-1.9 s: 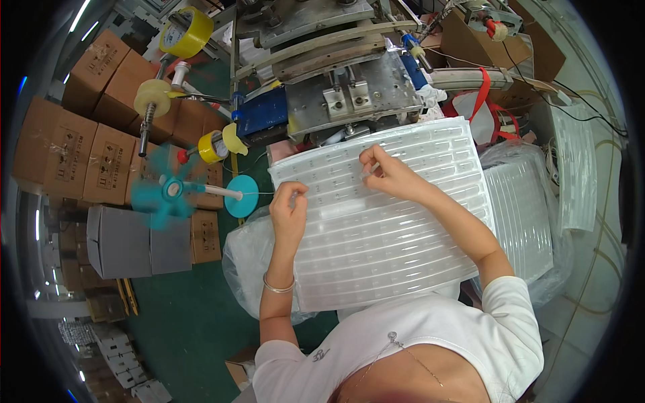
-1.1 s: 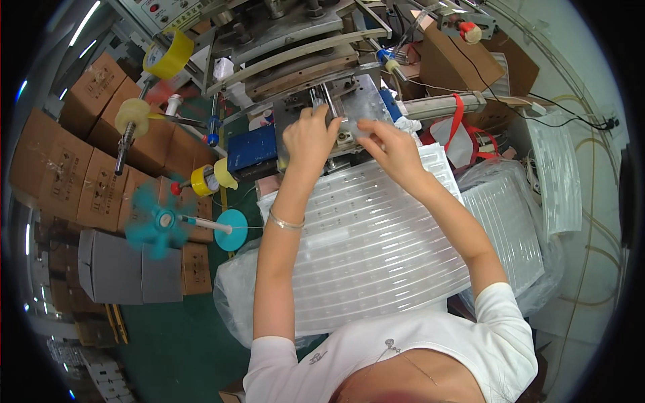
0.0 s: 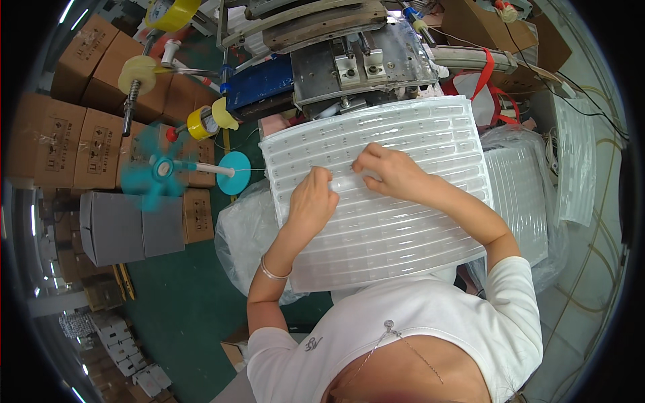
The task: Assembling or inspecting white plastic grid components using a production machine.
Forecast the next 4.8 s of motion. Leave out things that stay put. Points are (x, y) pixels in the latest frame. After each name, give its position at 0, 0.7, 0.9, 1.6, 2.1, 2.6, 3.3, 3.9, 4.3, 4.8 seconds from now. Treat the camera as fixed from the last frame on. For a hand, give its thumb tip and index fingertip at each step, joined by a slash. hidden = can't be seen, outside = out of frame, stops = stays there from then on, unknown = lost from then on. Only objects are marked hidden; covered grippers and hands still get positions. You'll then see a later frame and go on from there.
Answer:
small translucent plastic cap: hidden hidden hidden (332, 98) (350, 178) hidden hidden hidden hidden hidden
small translucent plastic cap: (358, 173) (396, 121) (396, 107) (354, 32) hidden hidden (323, 37) (332, 116) (367, 165) hidden
small translucent plastic cap: hidden hidden hidden hidden (374, 170) (379, 165) (399, 74) (358, 31) hidden hidden
small translucent plastic cap: hidden hidden hidden hidden hidden hidden hidden hidden (386, 153) (404, 109)
left hand: (327, 194)/(328, 171) (282, 158)/(277, 145) (312, 118)/(308, 101) (341, 103)/(333, 88) (348, 191)/(354, 182) (336, 181)/(346, 170) (348, 57)/(335, 42) (338, 128)/(328, 107) (362, 180)/(366, 169) (382, 179)/(392, 166)
right hand: (369, 180)/(361, 171) (400, 126)/(393, 112) (402, 119)/(396, 102) (350, 46)/(349, 33) (389, 172)/(375, 163) (393, 174)/(385, 164) (406, 85)/(398, 66) (354, 43)/(351, 29) (397, 160)/(387, 148) (402, 123)/(400, 110)

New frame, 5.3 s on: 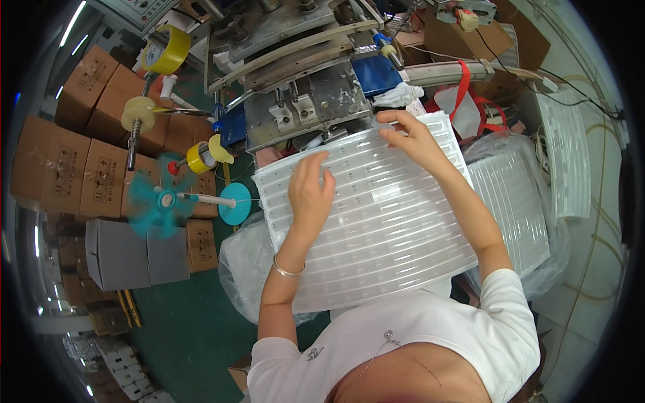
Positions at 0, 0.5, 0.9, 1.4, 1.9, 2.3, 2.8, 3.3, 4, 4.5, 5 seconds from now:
small translucent plastic cap: hidden (320, 89) (276, 203) (276, 222) hidden hidden hidden hidden hidden hidden hidden
small translucent plastic cap: (385, 125) (340, 84) (333, 68) hidden hidden hidden (309, 105) (384, 177) hidden hidden hidden
small translucent plastic cap: hidden hidden hidden hidden (396, 189) (372, 140) (349, 85) (338, 67) hidden hidden (311, 77)
small translucent plastic cap: hidden hidden hidden hidden hidden hidden hidden hidden (424, 155) (407, 118) (366, 86)
left hand: (330, 174)/(326, 154) (327, 97)/(319, 80) (284, 199)/(278, 193) (279, 220)/(282, 212) (301, 173)/(303, 168) (312, 134)/(306, 123) (314, 114)/(308, 99) (384, 195)/(383, 181) (408, 189)/(415, 175) (365, 179)/(361, 155) (329, 83)/(317, 72)
right hand: (382, 133)/(377, 118) (344, 93)/(343, 75) (332, 83)/(331, 61) (399, 159)/(388, 149) (409, 193)/(403, 190) (371, 149)/(369, 135) (349, 94)/(345, 78) (336, 71)/(339, 59) (426, 164)/(425, 155) (410, 120)/(408, 118) (367, 97)/(367, 79)

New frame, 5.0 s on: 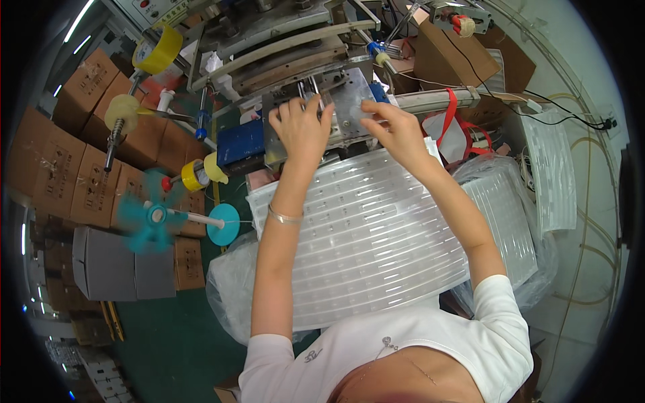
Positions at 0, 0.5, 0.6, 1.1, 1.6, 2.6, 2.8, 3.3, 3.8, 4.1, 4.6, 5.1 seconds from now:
small translucent plastic cap: (312, 102) (321, 164) (295, 174) (314, 164) (308, 185) hidden hidden hidden hidden hidden hidden hidden
small translucent plastic cap: (364, 113) (331, 87) hidden hidden hidden (344, 154) (369, 172) (413, 198) hidden hidden hidden hidden
small translucent plastic cap: hidden hidden hidden (425, 197) (390, 167) (328, 92) (331, 88) hidden hidden hidden (315, 103) (368, 168)
small translucent plastic cap: hidden hidden hidden hidden hidden hidden hidden (436, 189) (417, 142) (397, 137) (344, 110) (353, 93)
left hand: (329, 108)/(318, 97) (312, 160)/(320, 156) (274, 162)/(294, 165) (292, 152)/(317, 144) (310, 191)/(317, 177) (351, 161)/(343, 145) (373, 180)/(369, 162) (410, 210)/(414, 199) (384, 192)/(391, 179) (319, 182)/(319, 166) (325, 114)/(315, 102) (372, 171)/(365, 158)
right hand: (364, 123)/(365, 106) (327, 106)/(330, 88) (348, 115)/(351, 96) (436, 202)/(424, 193) (387, 170)/(384, 160) (328, 105)/(330, 97) (326, 104)/(330, 91) (443, 197)/(434, 192) (417, 148)/(419, 142) (400, 144)/(393, 131) (347, 122)/(347, 108) (346, 104)/(351, 88)

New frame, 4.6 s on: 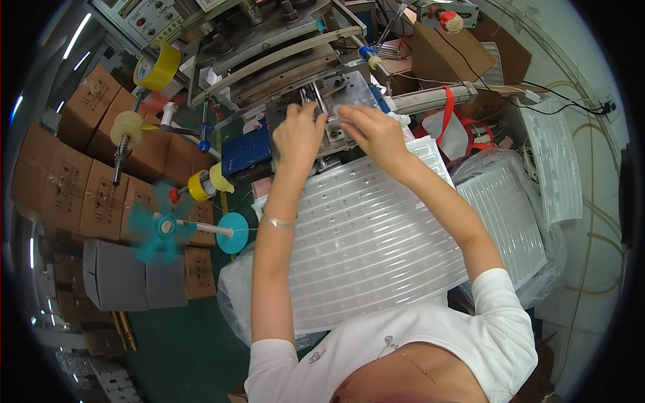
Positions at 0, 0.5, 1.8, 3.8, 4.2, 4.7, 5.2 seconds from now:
small translucent plastic cap: (312, 109) (368, 169) hidden hidden hidden hidden hidden
small translucent plastic cap: (341, 114) (350, 97) hidden (257, 241) hidden hidden hidden
small translucent plastic cap: hidden hidden (284, 250) hidden hidden (303, 105) (268, 221)
small translucent plastic cap: hidden hidden hidden (278, 258) (330, 169) (348, 116) (328, 95)
left hand: (323, 119)/(313, 108) (372, 172)/(364, 160) (232, 205)/(225, 194) (243, 230)/(252, 225) (296, 212)/(298, 201) (319, 115)/(306, 107) (274, 224)/(271, 214)
right hand: (345, 126)/(343, 112) (343, 108)/(347, 92) (301, 249)/(287, 250) (294, 267)/(284, 262) (336, 176)/(330, 167) (349, 128)/(347, 113) (327, 107)/(325, 92)

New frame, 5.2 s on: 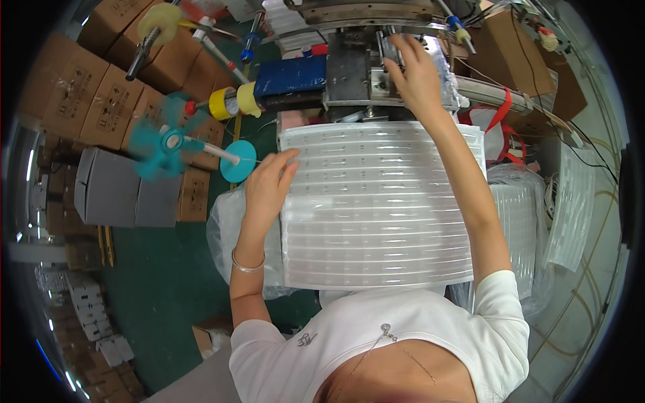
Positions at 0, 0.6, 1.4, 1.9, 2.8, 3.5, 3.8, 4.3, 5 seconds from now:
small translucent plastic cap: (290, 161) (300, 198) hidden hidden hidden hidden hidden hidden hidden
small translucent plastic cap: (394, 48) hidden hidden (339, 82) (275, 220) (248, 197) hidden hidden hidden
small translucent plastic cap: hidden (332, 198) (397, 127) (390, 52) hidden hidden (350, 54) (351, 99) (327, 201)
small translucent plastic cap: hidden hidden hidden hidden (349, 202) (405, 140) (410, 106) (391, 50) hidden
left hand: (296, 167)/(296, 155) (311, 208)/(305, 193) (347, 130)/(343, 111) (344, 90)/(338, 81) (289, 225)/(290, 214) (263, 198)/(263, 193) (360, 92)/(350, 75) (360, 108)/(354, 89) (327, 213)/(328, 197)
right hand: (389, 60)/(392, 45) (344, 204)/(333, 194) (405, 134)/(403, 117) (387, 65)/(388, 53) (365, 205)/(349, 201) (401, 144)/(398, 140) (411, 118)/(408, 100) (390, 60)/(392, 49) (378, 207)/(366, 199)

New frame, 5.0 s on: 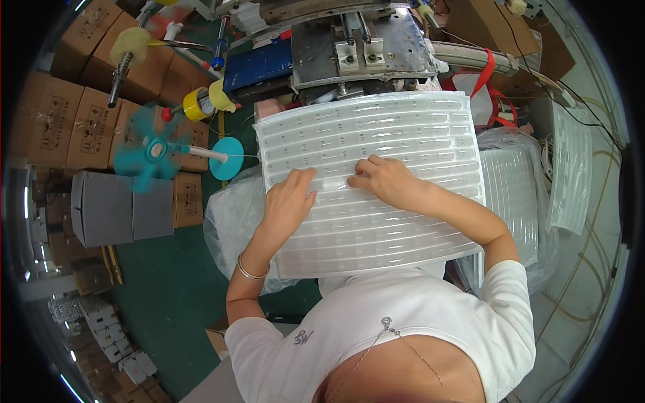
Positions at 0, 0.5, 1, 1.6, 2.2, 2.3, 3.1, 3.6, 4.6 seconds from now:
small translucent plastic cap: hidden hidden hidden (312, 87) (300, 116) (308, 117) hidden hidden hidden
small translucent plastic cap: (355, 181) (395, 115) (369, 75) (355, 18) hidden hidden hidden (335, 30) (348, 167)
small translucent plastic cap: hidden hidden hidden hidden (374, 176) (378, 174) (377, 93) (378, 50) hidden
left hand: (314, 196)/(312, 180) (330, 197)/(334, 179) (319, 126)/(311, 107) (325, 94)/(314, 80) (307, 121)/(304, 105) (313, 123)/(313, 108) (296, 126)/(299, 117) (348, 47)/(336, 32) (354, 181)/(354, 169)
right hand: (366, 184)/(353, 177) (390, 123)/(393, 112) (381, 85)/(375, 67) (354, 33)/(352, 23) (383, 180)/(368, 173) (389, 180)/(377, 175) (378, 104)/(373, 91) (377, 62)/(380, 46) (400, 179)/(393, 174)

